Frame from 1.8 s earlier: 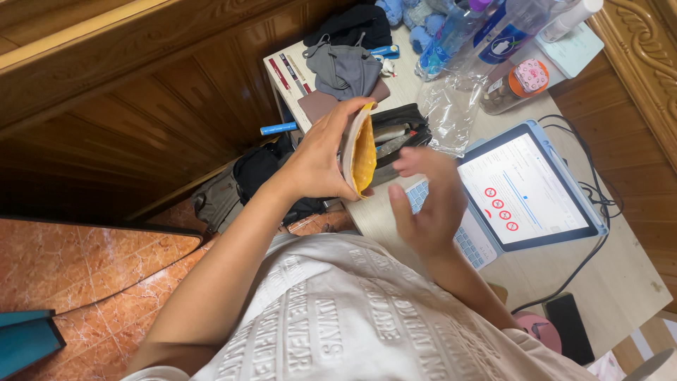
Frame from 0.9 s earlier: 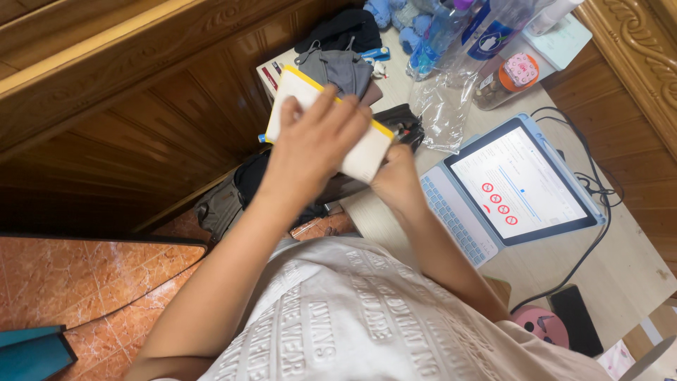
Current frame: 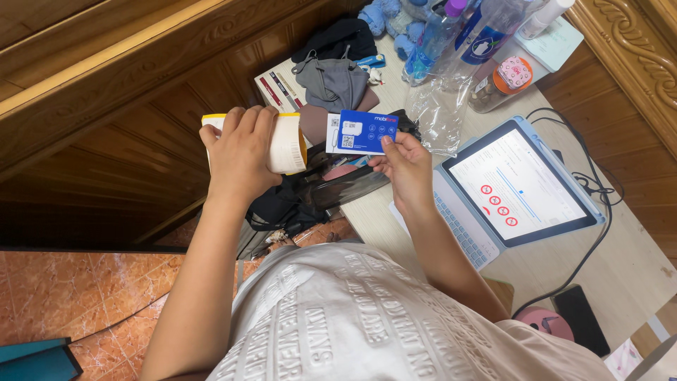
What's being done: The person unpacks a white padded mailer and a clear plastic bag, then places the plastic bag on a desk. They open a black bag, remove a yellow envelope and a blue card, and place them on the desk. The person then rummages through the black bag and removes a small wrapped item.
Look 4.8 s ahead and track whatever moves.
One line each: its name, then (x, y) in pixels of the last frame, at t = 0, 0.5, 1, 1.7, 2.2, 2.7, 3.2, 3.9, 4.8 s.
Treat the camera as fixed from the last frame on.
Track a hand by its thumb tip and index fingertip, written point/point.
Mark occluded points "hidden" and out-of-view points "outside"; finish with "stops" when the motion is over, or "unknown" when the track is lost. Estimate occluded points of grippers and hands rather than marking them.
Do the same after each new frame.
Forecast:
white and yellow padded mailer: (258, 143) (269, 148) (270, 147) (279, 144) (295, 159) (293, 147) (321, 181) (325, 179) (323, 176)
blue SIM card holder: (367, 132) (384, 121) (383, 120) (384, 120) (386, 116) (391, 115) (392, 117) (404, 110) (440, 96)
white business card: (333, 134) (351, 129) (350, 122) (345, 122) (347, 124) (350, 124) (353, 127) (365, 121) (369, 116)
left hand: (274, 178)/(274, 115) (285, 187)/(284, 122) (287, 187)/(283, 119) (292, 184)/(286, 115) (300, 198)/(306, 126) (308, 185)/(306, 113) (327, 215)/(351, 153) (330, 219)/(348, 140) (332, 210)/(351, 137)
right hand: (386, 137)/(381, 137) (399, 131)/(395, 132) (400, 130)/(395, 132) (403, 130)/(396, 133) (405, 128)/(399, 129) (411, 127)/(405, 125) (413, 127)/(406, 126) (418, 130)/(421, 124) (449, 128)/(447, 123)

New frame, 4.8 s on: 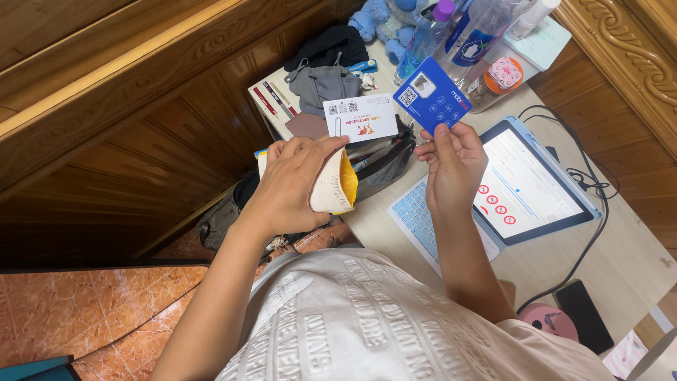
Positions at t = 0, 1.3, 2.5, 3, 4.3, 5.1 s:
white and yellow padded mailer: (317, 180) (334, 194) (315, 177) (314, 171) (304, 176) (298, 172)
blue SIM card holder: (432, 96) (388, 115) (425, 115) (418, 115) (412, 117) (408, 119)
white business card: (361, 119) (367, 134) (421, 140) (414, 139) (408, 140) (403, 141)
left hand: (328, 213)/(344, 140) (345, 238)/(367, 149) (235, 140)/(272, 130) (241, 135)/(273, 132) (227, 141)/(265, 143) (219, 140)/(254, 135)
right hand: (442, 127)/(439, 123) (405, 128)/(407, 116) (431, 132)/(432, 124) (425, 134)/(426, 126) (421, 135)/(423, 127) (419, 135)/(422, 126)

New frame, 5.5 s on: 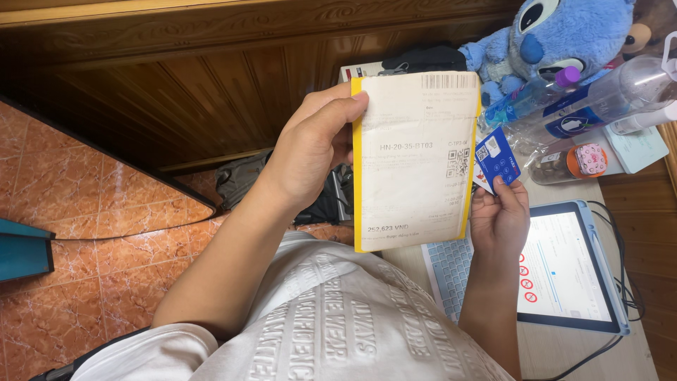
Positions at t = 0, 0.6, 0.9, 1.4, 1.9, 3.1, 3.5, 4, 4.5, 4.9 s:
white and yellow padded mailer: (414, 161) (415, 162) (414, 147) (343, 194) (360, 215) (361, 214) (357, 217) (362, 218) (362, 215) (368, 225)
blue SIM card holder: (496, 160) (498, 160) (502, 156) (473, 153) (459, 155) (465, 161) (461, 160) (467, 179) (521, 143) (491, 129)
white business card: (480, 178) (482, 178) (475, 161) (440, 161) (427, 163) (451, 189) (446, 187) (452, 182) (450, 163) (453, 179)
left hand: (359, 98)/(390, 108) (361, 94)/(388, 112) (369, 94)/(383, 99) (386, 130)/(392, 156) (416, 170)/(417, 170) (414, 161)/(419, 149) (413, 164)/(414, 166) (417, 159)/(424, 160) (411, 161)/(409, 149) (419, 176)/(419, 164)
right hand: (500, 179)/(505, 172) (502, 179)/(506, 171) (505, 177)/(515, 165) (479, 175)/(486, 165) (467, 173)/(471, 166) (484, 181)/(473, 182) (478, 179)/(465, 179) (459, 195)/(472, 184) (479, 194)/(505, 163) (445, 172)/(480, 142)

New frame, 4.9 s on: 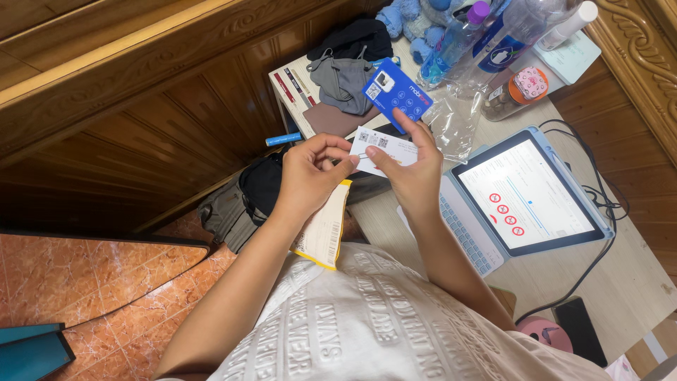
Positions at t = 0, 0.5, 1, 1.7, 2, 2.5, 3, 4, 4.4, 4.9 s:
white and yellow padded mailer: (322, 224) (319, 224) (319, 216) (313, 218) (300, 214) (327, 192) (316, 193) (324, 172) stops
blue SIM card holder: (398, 95) (403, 89) (404, 133) (428, 135) (420, 138) (352, 167) (334, 172) (355, 141) (365, 156) (359, 166)
white business card: (383, 153) (386, 152) (370, 146) (353, 163) (343, 158) stops
left hand: (353, 161)/(349, 150) (353, 155)/(355, 148) (338, 151)/(337, 146) (335, 163)/(336, 172) (322, 155)/(326, 170) (302, 111)/(305, 127) (274, 116)/(292, 132) (357, 192)/(311, 114) (345, 193)/(310, 108) (348, 194)/(328, 112)
right hand: (372, 150)/(394, 111) (376, 150)/(397, 109) (406, 147)/(404, 141) (434, 147)/(439, 137) (429, 148)/(431, 139) (353, 179)/(351, 174) (331, 194)/(333, 185) (361, 159)/(371, 160) (375, 169)/(389, 167) (360, 177)/(374, 164)

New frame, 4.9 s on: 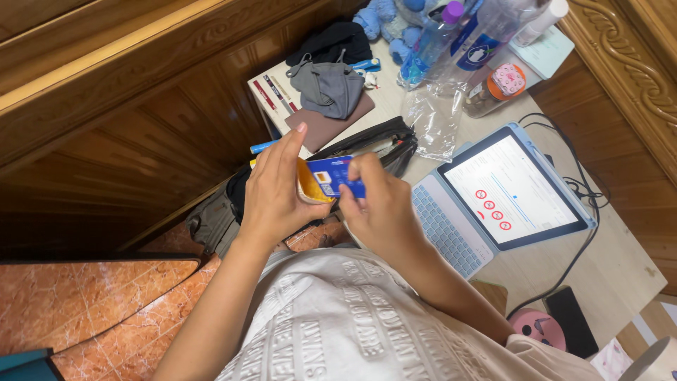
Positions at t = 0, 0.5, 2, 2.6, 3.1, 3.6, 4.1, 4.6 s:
white and yellow padded mailer: (303, 180) (313, 183) (414, 267) (409, 261) stops
black mesh zipper pouch: (366, 150) (366, 150) (355, 152) (353, 151) (353, 150) (354, 155) (355, 157) (353, 160)
left hand: (329, 204)/(301, 125) (333, 210)/(313, 132) (323, 182)/(309, 142) (313, 184)/(304, 143) (311, 183)/(301, 145) (309, 186)/(302, 148) (307, 188)/(299, 151) (307, 188)/(296, 153)
right hand: (338, 187)/(352, 173) (325, 196)/(331, 182) (424, 298)/(424, 297) (462, 189)/(484, 165) (452, 188)/(469, 170) (463, 183)/(482, 166) (456, 184)/(474, 167) (452, 172)/(458, 166)

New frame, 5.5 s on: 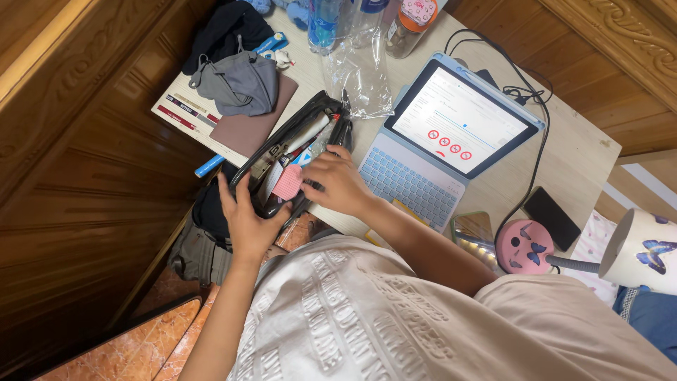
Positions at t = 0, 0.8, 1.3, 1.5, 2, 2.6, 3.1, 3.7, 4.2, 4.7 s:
black mesh zipper pouch: (295, 158) (301, 168) (304, 166) (306, 168) (306, 174) (311, 174) (311, 174) (314, 178) stops
pink teardrop puff: (288, 182) (288, 182) (291, 187) (292, 198) (278, 207) (274, 207) (278, 208) (277, 210) (265, 215) (267, 214)
left hand: (289, 206)/(247, 171) (289, 221)/(250, 171) (290, 224)/(248, 175) (290, 223)/(247, 175) (277, 215)/(252, 180) (261, 206)/(255, 202) (265, 211)/(253, 198) (265, 211)/(253, 186) (274, 219)/(270, 212) (271, 217)/(268, 215)
right hand: (304, 189)/(304, 180) (320, 188)/(301, 163) (304, 173)/(288, 167) (308, 180)/(294, 168) (295, 203)/(265, 199) (303, 188)/(284, 177) (299, 187)/(283, 179) (317, 196)/(301, 198) (313, 191)/(282, 197) (317, 190)/(310, 184)

